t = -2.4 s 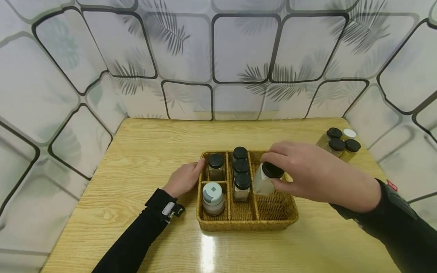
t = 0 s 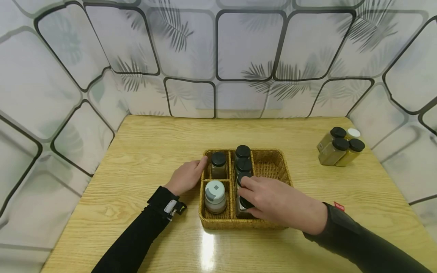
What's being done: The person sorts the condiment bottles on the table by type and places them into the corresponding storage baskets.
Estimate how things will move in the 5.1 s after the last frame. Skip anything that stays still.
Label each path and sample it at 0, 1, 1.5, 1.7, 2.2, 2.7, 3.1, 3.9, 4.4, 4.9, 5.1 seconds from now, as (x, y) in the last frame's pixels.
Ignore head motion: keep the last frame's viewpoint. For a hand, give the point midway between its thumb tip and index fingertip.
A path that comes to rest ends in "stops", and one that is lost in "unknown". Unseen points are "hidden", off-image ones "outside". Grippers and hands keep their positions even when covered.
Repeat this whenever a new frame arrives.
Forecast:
right hand: (242, 202) (239, 202) (240, 203) (240, 203) (260, 182) (291, 158) (313, 144) (332, 143) stops

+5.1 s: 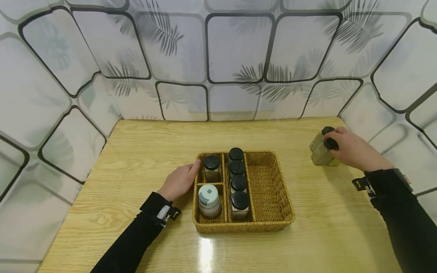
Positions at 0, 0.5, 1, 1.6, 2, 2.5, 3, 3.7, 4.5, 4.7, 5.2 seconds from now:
black-lidded jar of brown spice: (324, 152) (322, 153) (318, 149) (303, 149) (294, 150) (282, 153) (270, 158) (264, 160) (261, 162) stops
right hand: (326, 145) (324, 146) (320, 143) (305, 143) (297, 144) (284, 148) (271, 152) (265, 154) (260, 156) stops

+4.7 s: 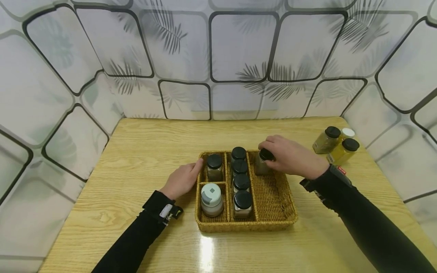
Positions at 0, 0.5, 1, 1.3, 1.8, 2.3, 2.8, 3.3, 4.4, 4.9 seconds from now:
right hand: (262, 155) (262, 156) (267, 156) (277, 154) (296, 150) (312, 144) (323, 136) stops

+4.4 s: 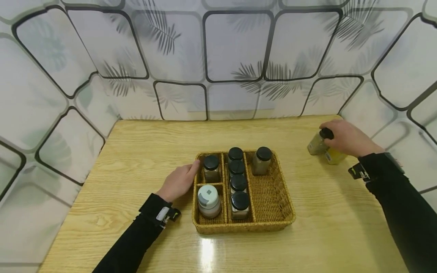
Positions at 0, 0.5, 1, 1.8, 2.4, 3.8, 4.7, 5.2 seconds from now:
black-lidded jar of olive-brown spice: (320, 142) (319, 141) (315, 141) (307, 150) (297, 158) (269, 174) (264, 177) (263, 175)
right hand: (321, 134) (320, 133) (316, 135) (308, 144) (297, 151) (269, 167) (263, 171) (262, 168)

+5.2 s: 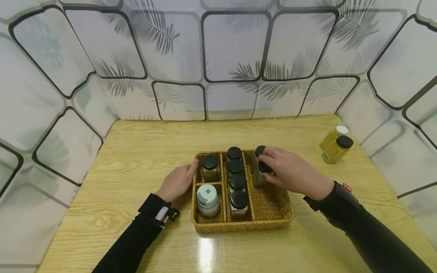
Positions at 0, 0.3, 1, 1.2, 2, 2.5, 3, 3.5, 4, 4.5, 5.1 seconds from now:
right hand: (260, 167) (260, 167) (268, 163) (275, 159) (318, 141) (334, 140) (339, 145) (338, 143) (338, 144) (337, 145) (333, 145)

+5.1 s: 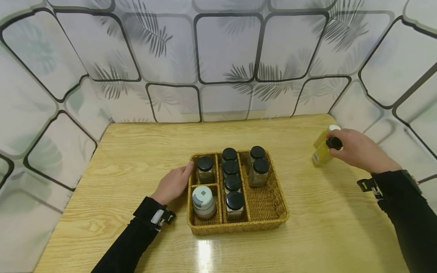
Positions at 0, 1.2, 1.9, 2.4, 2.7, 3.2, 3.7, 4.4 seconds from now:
black-lidded jar of yellow seasoning: (326, 152) (299, 158) (282, 172) (272, 181) (267, 184) (262, 187) stops
right hand: (326, 144) (301, 152) (284, 166) (273, 173) (269, 177) (264, 181) (261, 182) (258, 182)

